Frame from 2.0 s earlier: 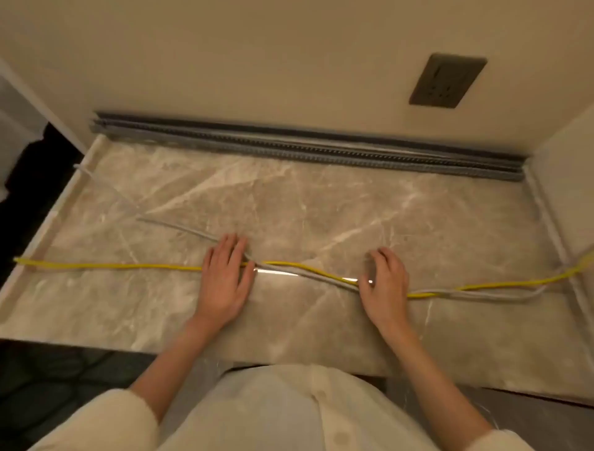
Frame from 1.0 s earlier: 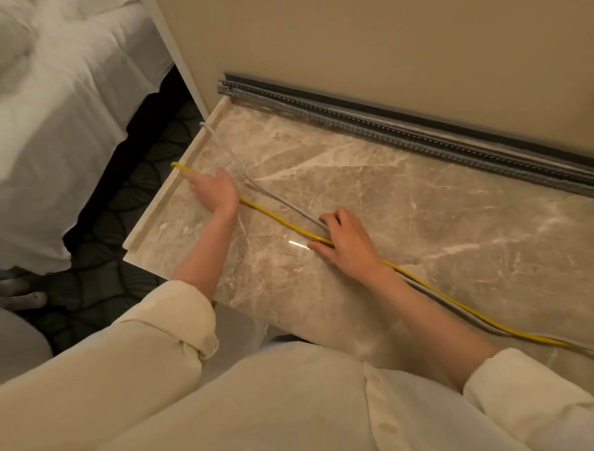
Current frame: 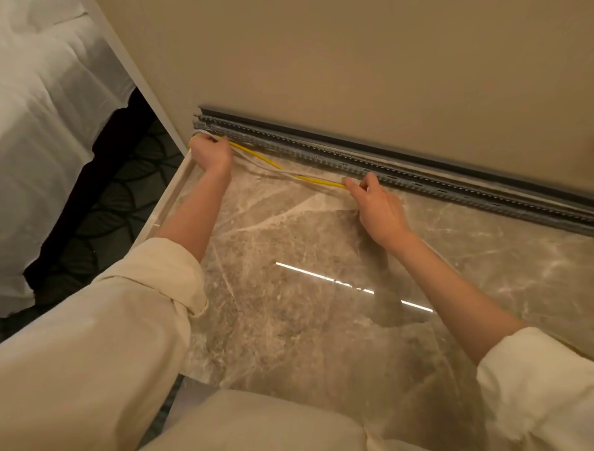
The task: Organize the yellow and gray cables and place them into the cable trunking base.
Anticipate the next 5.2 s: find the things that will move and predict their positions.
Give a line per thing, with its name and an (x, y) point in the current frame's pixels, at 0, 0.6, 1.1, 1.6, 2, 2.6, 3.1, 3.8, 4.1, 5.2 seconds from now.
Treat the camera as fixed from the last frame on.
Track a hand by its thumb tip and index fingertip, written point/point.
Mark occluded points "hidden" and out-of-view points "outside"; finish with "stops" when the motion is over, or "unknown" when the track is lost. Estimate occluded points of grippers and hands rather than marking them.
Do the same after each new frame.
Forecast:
yellow and gray cables: (339, 185) (397, 226) (449, 259) (491, 284) (510, 243) (543, 193) (526, 206) (476, 194) (490, 200) (483, 225)
gray slotted trunking base: (394, 179) (394, 179) (394, 179) (394, 179) (394, 179) (394, 179) (394, 179) (394, 179) (418, 190) (415, 209)
left hand: (224, 138)/(224, 141) (322, 201)/(312, 186) (435, 252)/(430, 237) (496, 288)/(482, 273) (505, 241)/(499, 235) (531, 189)/(531, 184) (510, 202)/(513, 197) (533, 216)/(523, 215) (563, 231)/(575, 220) (548, 254)/(563, 245)
right hand: (366, 202)/(347, 177) (396, 236)/(408, 225) (484, 290)/(494, 292) (573, 318)/(591, 324) outside outside outside outside outside outside

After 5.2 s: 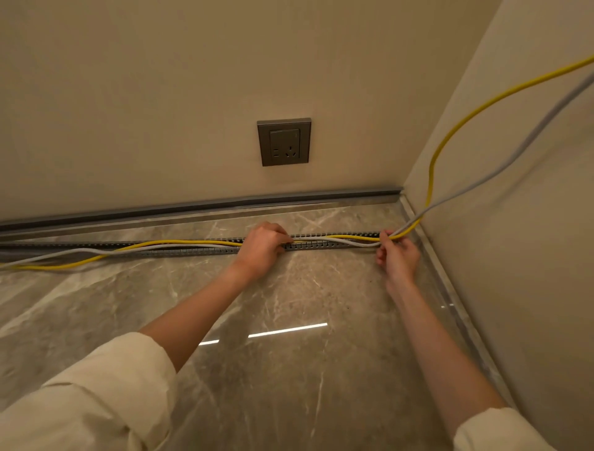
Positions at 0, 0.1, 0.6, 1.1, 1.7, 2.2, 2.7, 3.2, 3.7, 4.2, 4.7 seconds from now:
yellow and gray cables: (223, 244) (223, 248) (233, 250) (237, 250) (235, 252) (233, 250) (236, 252) (237, 253) (237, 252) (237, 244) (240, 241)
gray slotted trunking base: (190, 249) (190, 252) (195, 254) (200, 254) (203, 255) (201, 254) (203, 255) (209, 254) (204, 256) (210, 249) (217, 248)
left hand: (282, 246)/(291, 236) (280, 250)/(291, 238) (306, 250)/(297, 243) (336, 253)/(340, 247) (341, 254)/(339, 249) (341, 255)/(337, 249) (333, 269)/(345, 241) (341, 258)/(366, 240) (336, 256)/(361, 241) (333, 240)/(354, 223) (338, 237)/(344, 233)
right hand: (381, 235)/(383, 234) (385, 237)/(384, 235) (382, 237)/(385, 240) (380, 238)/(386, 243) (381, 232)/(386, 235) (379, 232)/(385, 239) (383, 233)/(387, 238) (387, 240)/(388, 239) (400, 236)/(400, 241) (402, 221)/(407, 226) (406, 222)/(408, 231)

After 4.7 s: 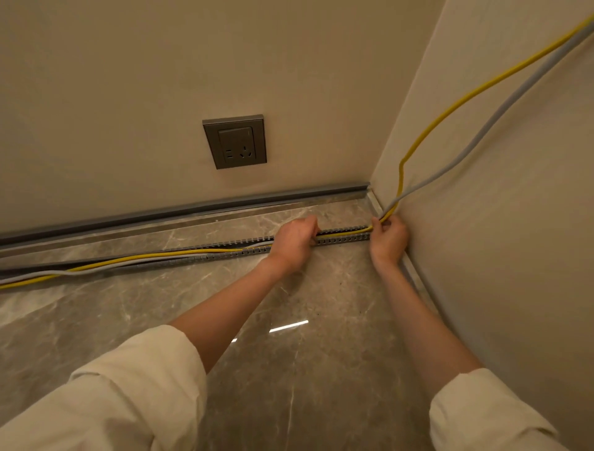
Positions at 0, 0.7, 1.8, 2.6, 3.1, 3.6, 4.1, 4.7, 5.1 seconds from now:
yellow and gray cables: (200, 251) (184, 256) (88, 268) (54, 269) (58, 269) (56, 275) (46, 273) (41, 273) (31, 272)
gray slotted trunking base: (176, 259) (167, 260) (96, 269) (70, 271) (75, 272) (72, 273) (61, 274) (26, 280) (7, 280)
left hand: (306, 239)/(310, 234) (269, 248)/(254, 238) (8, 295)/(2, 276) outside outside outside outside outside outside
right hand: (374, 218)/(376, 228) (342, 239)/(347, 234) (96, 271)/(97, 257) (64, 271)/(72, 264) (67, 269)/(71, 263) (65, 273)/(71, 271) (45, 274)/(53, 271) outside outside

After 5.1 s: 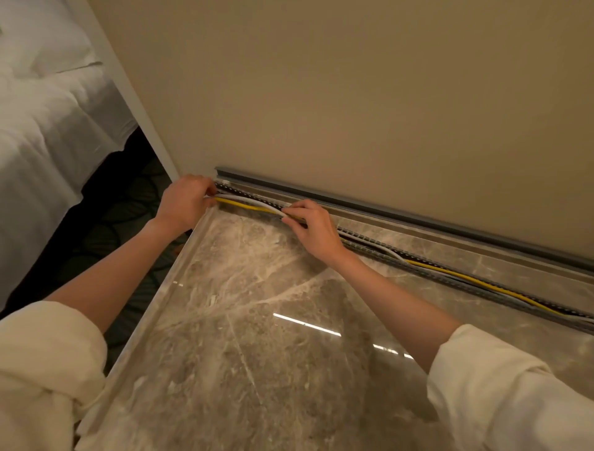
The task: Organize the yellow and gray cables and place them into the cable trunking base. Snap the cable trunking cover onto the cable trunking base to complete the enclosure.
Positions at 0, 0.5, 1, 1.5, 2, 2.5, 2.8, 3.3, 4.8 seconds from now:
yellow and gray cables: (376, 246) (374, 247) (377, 248) (379, 249) (379, 248) (378, 249) (377, 248) (384, 251) (466, 268)
gray slotted trunking base: (371, 249) (371, 249) (371, 249) (371, 249) (371, 249) (365, 248) (368, 248) (381, 255) (409, 263)
gray trunking cover strip: (394, 214) (394, 214) (394, 214) (394, 214) (394, 214) (394, 214) (394, 214) (394, 214) (374, 208)
left hand: (214, 199)/(211, 192) (211, 198)/(210, 200) (206, 189)/(201, 189) (191, 172)/(205, 172) (200, 176)/(209, 175) (216, 188)/(221, 178) (213, 199)/(220, 192) (221, 229)/(224, 194) (532, 270)/(546, 259)
right hand: (285, 218)/(283, 208) (286, 217)/(285, 208) (288, 217)/(289, 210) (288, 217)/(289, 213) (289, 217)/(288, 213) (289, 218)/(287, 205) (300, 231)/(286, 215) (315, 226)/(308, 206) outside

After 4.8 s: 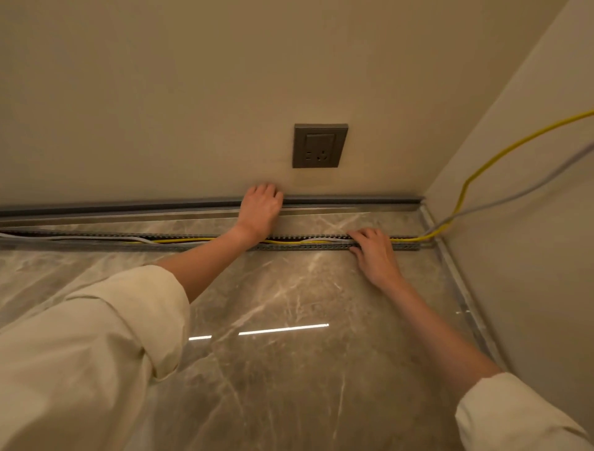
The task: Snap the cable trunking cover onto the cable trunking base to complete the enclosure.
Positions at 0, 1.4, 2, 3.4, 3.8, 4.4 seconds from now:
gray slotted trunking base: (200, 244) (187, 237) (194, 240) (221, 228) stops
gray trunking cover strip: (213, 205) (202, 213) (204, 224) (223, 215) stops
left hand: (265, 216)/(272, 203) (274, 223)/(269, 211) (319, 228)/(301, 220) (374, 219)/(366, 214) (378, 216)/(373, 217) (385, 215)/(377, 215)
right hand: (353, 248)/(349, 233) (401, 214)/(409, 219) (419, 215)/(412, 228) (433, 198)/(415, 198) (451, 193)/(428, 199) (455, 194)/(433, 205)

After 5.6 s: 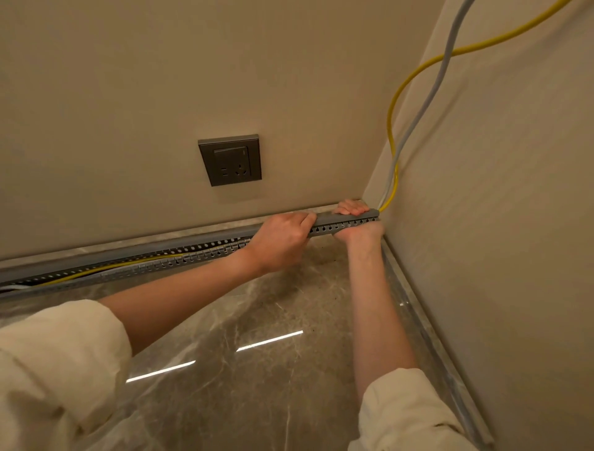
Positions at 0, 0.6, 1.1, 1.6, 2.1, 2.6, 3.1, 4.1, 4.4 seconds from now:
gray slotted trunking base: (153, 264) (154, 273) (148, 280) (151, 284) (106, 296) (82, 300) (23, 312) outside outside
gray trunking cover strip: (158, 246) (158, 257) (152, 261) (156, 269) (106, 282) (81, 284) (20, 294) outside outside
left hand: (305, 233)/(307, 216) (310, 244)/(312, 223) (296, 247)/(282, 248) (299, 257)/(290, 251) (166, 291)/(164, 264) (8, 317)/(11, 282) outside outside outside

